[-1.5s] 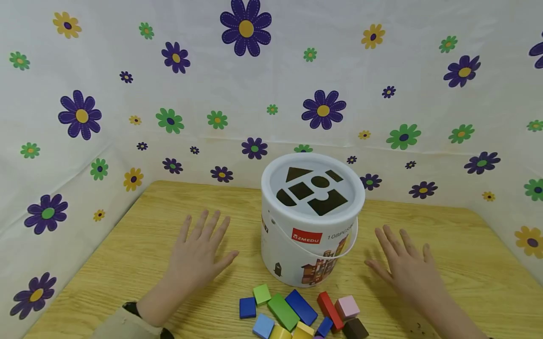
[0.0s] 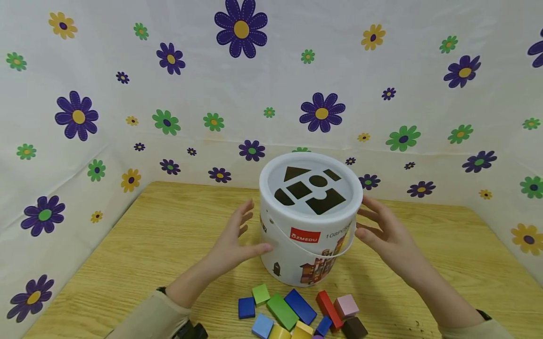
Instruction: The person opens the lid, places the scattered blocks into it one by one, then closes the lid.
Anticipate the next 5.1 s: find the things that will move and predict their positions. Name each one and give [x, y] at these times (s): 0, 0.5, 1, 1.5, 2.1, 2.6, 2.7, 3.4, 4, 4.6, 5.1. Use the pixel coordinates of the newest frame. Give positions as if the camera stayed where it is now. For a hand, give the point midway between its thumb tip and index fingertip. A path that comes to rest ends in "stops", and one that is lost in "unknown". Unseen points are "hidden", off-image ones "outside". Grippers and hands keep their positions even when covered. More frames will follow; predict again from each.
right hand: [355, 209] [349, 210] [343, 212] stops

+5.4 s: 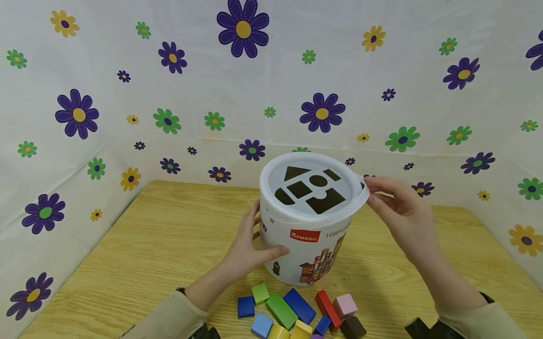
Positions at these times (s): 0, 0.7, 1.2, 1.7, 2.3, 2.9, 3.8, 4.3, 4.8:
white toy block bucket: [306, 230] [306, 230] [306, 229] [306, 230] [277, 215] [215, 214] [194, 216] stops
white shape-sorter lid: [311, 186] [311, 186] [310, 186] [311, 186] [280, 171] [214, 175] [188, 174] stops
left hand: [274, 220] [274, 219] [274, 218] [274, 218] [247, 207] [189, 210] [167, 213] stops
right hand: [364, 192] [340, 164] [328, 150] [323, 141] [284, 123] [221, 128] [195, 139] [196, 145] [216, 168]

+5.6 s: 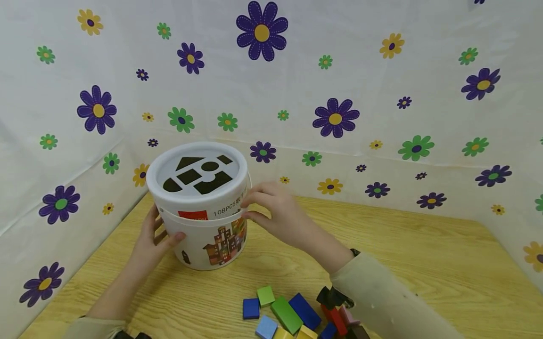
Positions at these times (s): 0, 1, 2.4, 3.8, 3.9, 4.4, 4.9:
white shape-sorter lid: [197, 172] [197, 172] [197, 172] [241, 144] [260, 147] [312, 184] [341, 215]
left hand: [175, 212] [176, 213] [176, 214] [165, 196] [164, 193] [166, 183] [169, 181]
right hand: [245, 212] [243, 230] [230, 190] [261, 180] [271, 184] [314, 215] [341, 243]

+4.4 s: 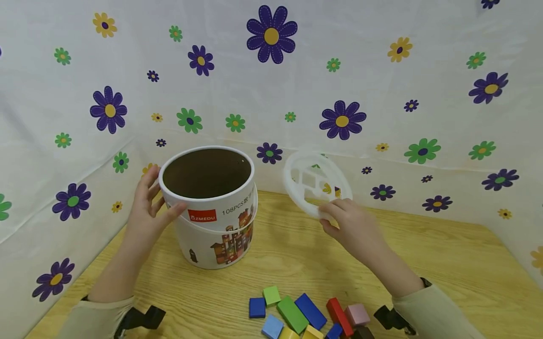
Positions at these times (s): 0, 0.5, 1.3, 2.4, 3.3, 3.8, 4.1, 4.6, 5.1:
white shape-sorter lid: [318, 186] [347, 216] [406, 234] [425, 252] [420, 263] stops
right hand: [321, 216] [347, 245] [410, 250] [467, 255] [460, 271] [455, 260] [412, 251] [347, 291] [332, 309]

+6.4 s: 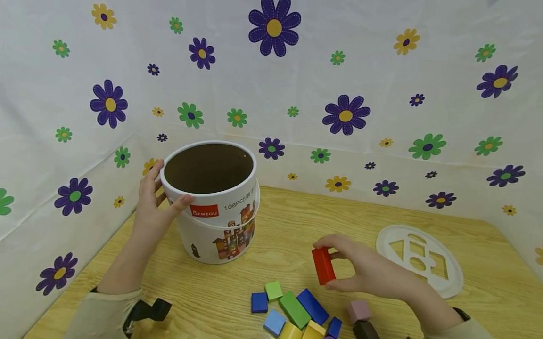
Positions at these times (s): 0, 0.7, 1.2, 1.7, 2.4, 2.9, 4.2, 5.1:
red rectangular block: [323, 266] [278, 195] [252, 170] [237, 170] hidden hidden hidden hidden
right hand: [319, 263] [279, 192] [254, 167] [238, 168] [236, 169] [242, 181] [265, 292] [267, 292]

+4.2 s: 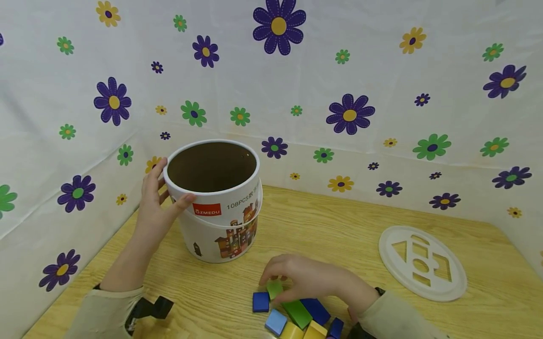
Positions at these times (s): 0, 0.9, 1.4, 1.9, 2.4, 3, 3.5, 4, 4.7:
light green cube block: [275, 289] [275, 289] [274, 284] [271, 270] [264, 225] [246, 175] [240, 170] [238, 174] hidden
right hand: [267, 292] [269, 292] [269, 285] [268, 271] [262, 225] [247, 177] [240, 170] [238, 174] [239, 178]

